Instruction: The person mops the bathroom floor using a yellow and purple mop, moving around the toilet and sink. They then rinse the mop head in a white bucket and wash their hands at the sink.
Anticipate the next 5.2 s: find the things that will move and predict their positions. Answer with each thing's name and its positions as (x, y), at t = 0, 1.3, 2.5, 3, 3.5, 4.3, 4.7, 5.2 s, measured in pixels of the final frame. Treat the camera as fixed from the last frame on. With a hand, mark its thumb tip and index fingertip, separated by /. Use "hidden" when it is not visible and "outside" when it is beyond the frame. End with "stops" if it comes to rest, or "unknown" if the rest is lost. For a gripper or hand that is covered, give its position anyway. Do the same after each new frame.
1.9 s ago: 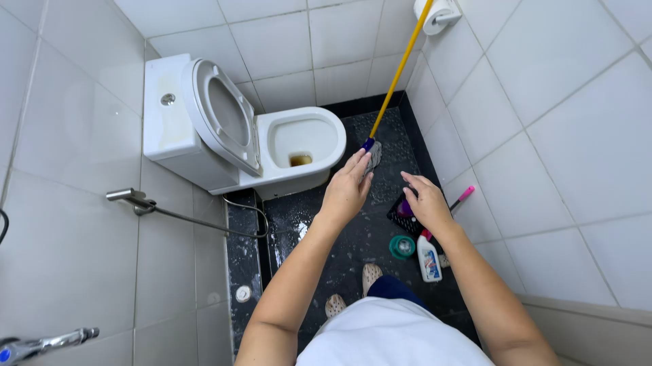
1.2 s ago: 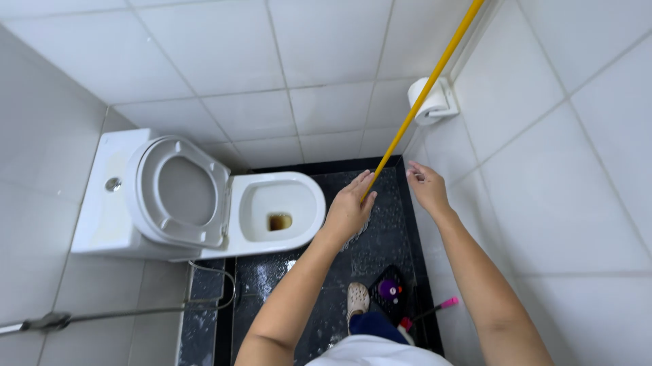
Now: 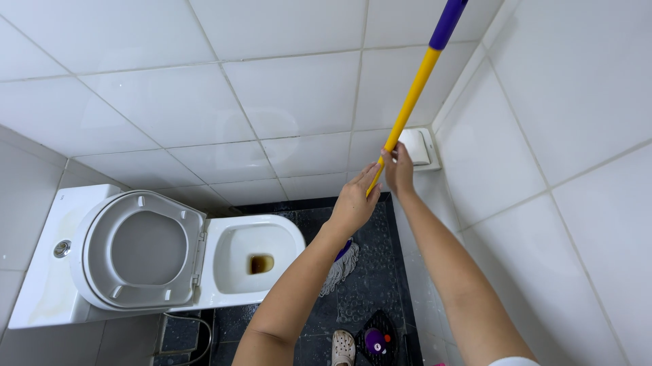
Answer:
yellow and purple string mop: (390, 144) (345, 362) outside outside outside (266, 316) (295, 301) (279, 354)
left hand: (380, 187)/(379, 163) outside outside outside outside (243, 332)/(243, 350) (277, 323)/(277, 336) outside
right hand: (383, 149)/(387, 143) (336, 347)/(334, 337) outside outside outside (275, 307)/(274, 296) (306, 290)/(303, 284) (289, 339)/(288, 331)

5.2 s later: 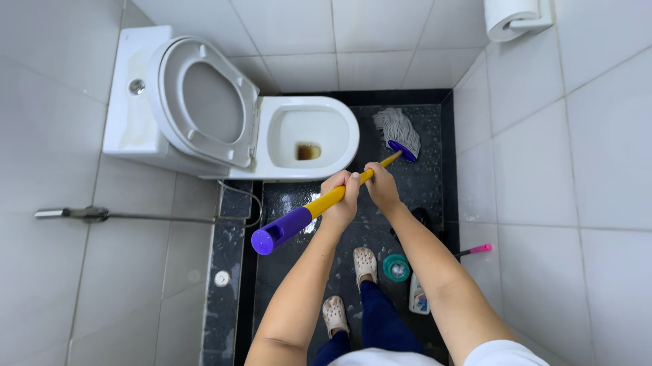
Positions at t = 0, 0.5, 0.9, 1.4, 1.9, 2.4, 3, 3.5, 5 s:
yellow and purple string mop: (366, 175) (379, 227) (422, 180) (382, 214) (347, 285) (357, 236) (364, 308) (416, 315) (268, 341)
left hand: (356, 172)/(351, 191) (381, 251)/(375, 264) (432, 196)/(425, 206) (380, 235)/(375, 248) (350, 329)/(350, 335) (361, 265)/(363, 271) (355, 325)/(357, 339) outside outside
right hand: (366, 175)/(367, 167) (377, 218)/(378, 215) (419, 174)/(418, 170) (377, 207)/(386, 192) (344, 258)/(346, 252) (358, 220)/(353, 217) (364, 294)/(360, 289) (409, 284)/(408, 281) (267, 316)/(278, 315)

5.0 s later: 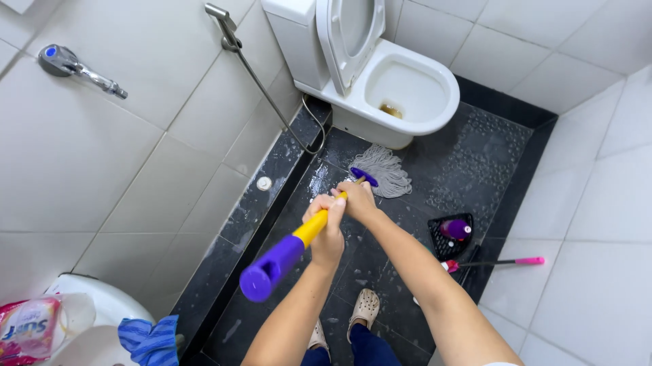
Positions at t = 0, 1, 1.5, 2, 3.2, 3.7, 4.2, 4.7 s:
yellow and purple string mop: (341, 197) (369, 83) (335, 103) (310, 140) (289, 219) (323, 225) (295, 283) (258, 353)
left hand: (341, 199)/(338, 210) (401, 45)/(390, 63) (333, 55)/(333, 77) (320, 88)/(322, 104) (280, 224)/(285, 223) (326, 253)/(329, 249) (282, 329)/(288, 328) outside
right hand: (332, 193)/(340, 198) (368, 103)/(369, 102) (322, 127)/(325, 122) (314, 140)/(315, 127) (289, 216)/(289, 213) (323, 213)/(319, 212) (300, 262)/(299, 250) (265, 322)/(268, 322)

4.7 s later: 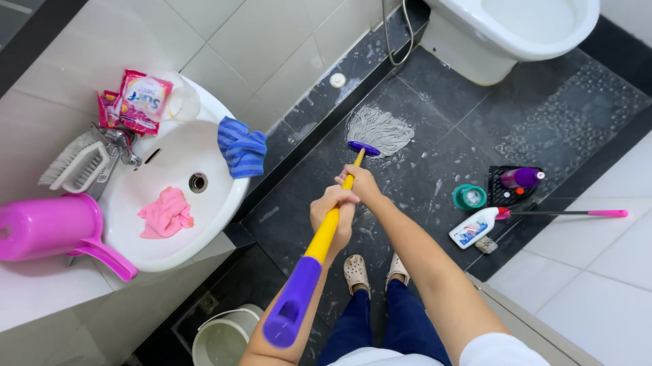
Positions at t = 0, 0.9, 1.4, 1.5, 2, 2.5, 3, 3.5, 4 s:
yellow and purple string mop: (348, 182) (406, 145) (369, 191) (354, 204) (340, 177) (385, 103) (379, 144) (335, 230) (398, 226)
left hand: (348, 200)/(353, 203) (410, 159)/(415, 157) (369, 216)/(375, 216) (350, 231)/(356, 232) (335, 197)/(338, 196) (386, 108)/(390, 105) (372, 159)/(377, 158) (316, 250)/(319, 254) (393, 255)/(395, 258)
right hand: (342, 178)/(343, 179) (406, 147)/(401, 132) (366, 186)/(368, 178) (352, 191)/(358, 188) (343, 167)/(340, 160) (384, 103)/(387, 91) (382, 141)/(381, 135) (339, 213)/(345, 217) (394, 206)/(402, 210)

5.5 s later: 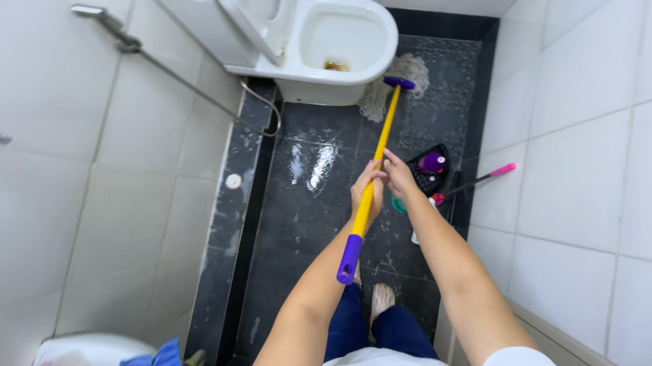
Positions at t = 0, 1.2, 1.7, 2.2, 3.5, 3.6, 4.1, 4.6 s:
yellow and purple string mop: (379, 155) (431, 127) (401, 179) (307, 268) (270, 199) (272, 181) (266, 192) (272, 304)
left hand: (378, 179)/(384, 177) (433, 143)/(439, 142) (395, 202)/(401, 201) (295, 311)/(295, 303) (298, 179)/(287, 192) (301, 165)/(288, 175) (262, 218)/(264, 225) outside
right hand: (386, 160)/(383, 149) (421, 130)/(422, 128) (394, 174)/(398, 173) (314, 250)/(307, 234) (266, 196)/(265, 187) (270, 181)/(268, 174) (268, 179)/(260, 170) (280, 270)/(273, 269)

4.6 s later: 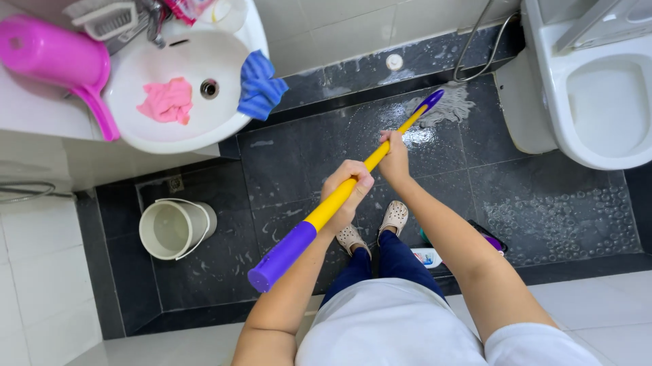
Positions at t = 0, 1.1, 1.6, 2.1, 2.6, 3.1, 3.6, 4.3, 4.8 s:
yellow and purple string mop: (378, 155) (332, 140) (379, 96) (385, 108) (343, 124) (342, 103) (350, 105) (435, 46) (399, 38)
left hand: (369, 180)/(366, 182) (349, 129)/(347, 114) (404, 79)/(399, 72) (415, 72)/(415, 91) (331, 114)/(332, 117) (347, 90)/(344, 93) (362, 79)/(365, 81) outside outside
right hand: (382, 146)/(384, 140) (317, 147)/(314, 145) (385, 127)/(379, 120) (402, 128)/(396, 131) (361, 103)/(353, 108) (362, 72)/(353, 77) (359, 71)/(358, 76) (432, 34)/(431, 40) (385, 40)/(386, 44)

